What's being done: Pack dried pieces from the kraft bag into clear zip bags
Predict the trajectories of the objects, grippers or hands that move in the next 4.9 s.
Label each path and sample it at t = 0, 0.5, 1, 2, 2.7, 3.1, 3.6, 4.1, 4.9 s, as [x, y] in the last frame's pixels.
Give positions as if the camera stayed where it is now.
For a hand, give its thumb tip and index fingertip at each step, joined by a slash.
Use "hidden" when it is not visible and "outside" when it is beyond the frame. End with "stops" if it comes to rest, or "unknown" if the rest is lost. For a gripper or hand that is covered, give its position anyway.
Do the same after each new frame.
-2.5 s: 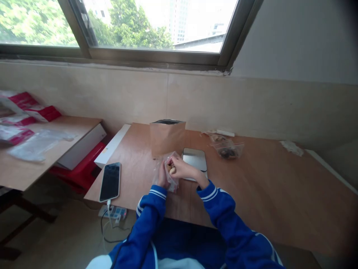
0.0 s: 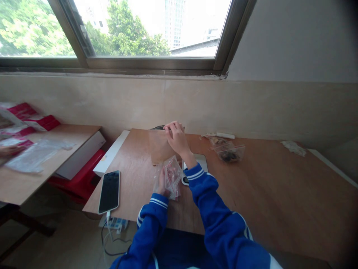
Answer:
clear zip bag: [172, 173] [174, 179] [195, 186] [197, 187] [173, 180] [159, 186] stops
clear zip bag: [230, 154] [230, 154] [230, 154] [230, 154] [230, 154] [230, 154] [233, 153] [220, 167] [174, 180]
right hand: [167, 130]/[164, 131] [175, 170]/[178, 167] [202, 168]/[198, 167] [209, 170]/[205, 169] [180, 159]/[177, 159] [194, 164]/[193, 161] [217, 160]/[216, 154] [229, 162]/[222, 157] [179, 189]/[176, 181]

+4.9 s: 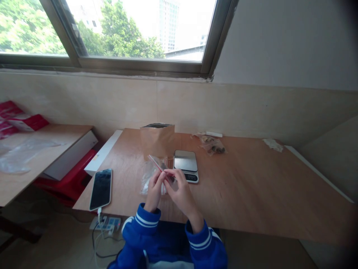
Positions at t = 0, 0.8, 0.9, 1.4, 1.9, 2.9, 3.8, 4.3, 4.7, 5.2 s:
clear zip bag: [162, 171] [165, 172] [166, 172] [177, 175] [174, 172] hidden [160, 170] [162, 168] stops
large dark dried pieces: hidden hidden hidden [174, 174] [171, 171] [161, 164] [163, 168] [166, 164] [167, 162] [170, 152]
brown dried slices: hidden hidden hidden hidden [176, 177] hidden hidden hidden [167, 172] [165, 168]
left hand: [164, 173]/[166, 175] [170, 174]/[171, 181] [171, 175]/[171, 182] [169, 178]/[168, 188] [161, 164]/[172, 165] unknown
right hand: [167, 180]/[165, 173] [171, 176]/[170, 179] [172, 175]/[171, 179] [191, 168]/[190, 170] [190, 166]/[188, 166] [156, 165]/[156, 159] [161, 171]/[159, 165] [167, 166]/[164, 159] [169, 163]/[168, 157] [172, 151]/[172, 145]

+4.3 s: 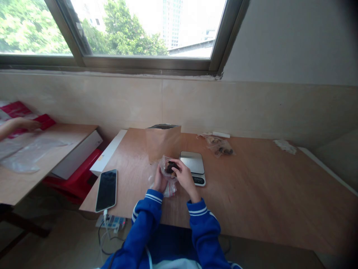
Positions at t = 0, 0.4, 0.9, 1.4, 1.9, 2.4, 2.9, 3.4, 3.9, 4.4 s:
large dark dried pieces: [172, 167] [174, 165] [177, 154] [161, 127] [163, 126] [166, 127] hidden hidden hidden hidden
brown dried slices: hidden [173, 174] [170, 170] [170, 170] [169, 170] [170, 168] [168, 169] [167, 162] [166, 155] [165, 145]
right hand: [173, 168]/[170, 161] [176, 165]/[174, 159] [179, 154]/[178, 147] [164, 127]/[157, 123] [166, 126]/[161, 119] [163, 128]/[161, 125] [169, 130]/[164, 128] [160, 171]/[160, 164] [162, 173]/[160, 170] [163, 141]/[160, 140]

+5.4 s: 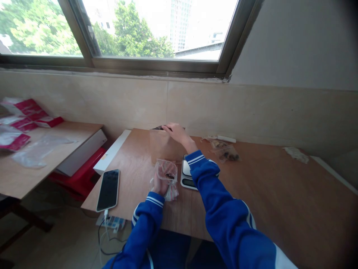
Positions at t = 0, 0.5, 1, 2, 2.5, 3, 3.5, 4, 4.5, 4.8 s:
clear zip bag: [167, 172] [166, 175] [164, 176] [165, 176] [167, 175] [172, 178] [169, 176] [173, 190] [168, 195] [168, 195]
left hand: [162, 165]/[165, 161] [161, 165]/[165, 162] [161, 166]/[166, 162] [162, 167]/[166, 166] [164, 164]/[166, 162] [158, 160]/[160, 164] [163, 169]/[162, 166] [169, 179]/[170, 175] [160, 169]/[165, 169] [156, 167]/[158, 166]
right hand: [163, 127]/[163, 131] [163, 129]/[163, 134] [165, 178]/[163, 178] [170, 128]/[165, 129] [167, 178]/[173, 162] [182, 179]/[179, 177] [180, 181]/[178, 180] [188, 160]/[183, 163] [181, 163]/[177, 167] [181, 163]/[177, 167]

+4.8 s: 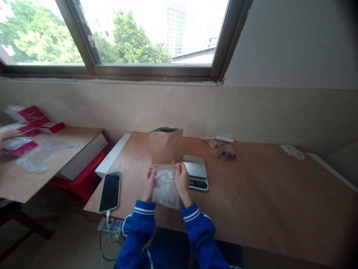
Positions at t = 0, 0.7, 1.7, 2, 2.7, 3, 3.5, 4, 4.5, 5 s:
clear zip bag: [225, 152] [225, 152] [225, 152] [221, 156] [180, 169] [174, 168] [174, 169] [179, 173] [186, 175] [170, 171]
tan and dark dried pieces: hidden hidden hidden hidden hidden hidden hidden hidden [182, 171] [167, 166]
right hand: [180, 163]/[176, 167] [170, 161]/[170, 163] [218, 160]/[218, 156] [220, 160]/[220, 160] [187, 171]/[189, 170] [182, 171]/[178, 173] [179, 176]/[176, 175] [182, 177]/[182, 181] [200, 172]/[200, 175] [184, 170]/[186, 168]

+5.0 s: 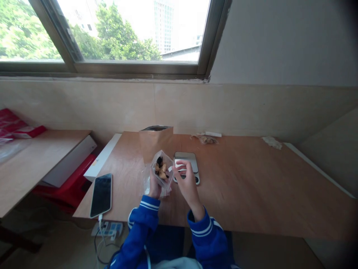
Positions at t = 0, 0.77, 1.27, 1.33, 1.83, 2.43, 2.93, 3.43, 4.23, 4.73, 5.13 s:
tan and dark dried pieces: [159, 164] [159, 172] [159, 169] [159, 169] [158, 173] [169, 163] [157, 123] [157, 128] [159, 127] [160, 129] [160, 125]
left hand: [153, 165]/[166, 166] [154, 168]/[162, 162] [153, 167]/[163, 166] [152, 167]/[161, 167] [154, 168]/[160, 166] stops
right hand: [175, 167]/[177, 165] [154, 173]/[157, 161] [158, 170]/[157, 168] [158, 170]/[158, 168] [159, 174]/[155, 170] [168, 165]/[171, 164] [158, 126]/[160, 126] [158, 130]/[159, 129] [162, 129]/[158, 127] [156, 128]/[157, 130] [159, 127]/[156, 121]

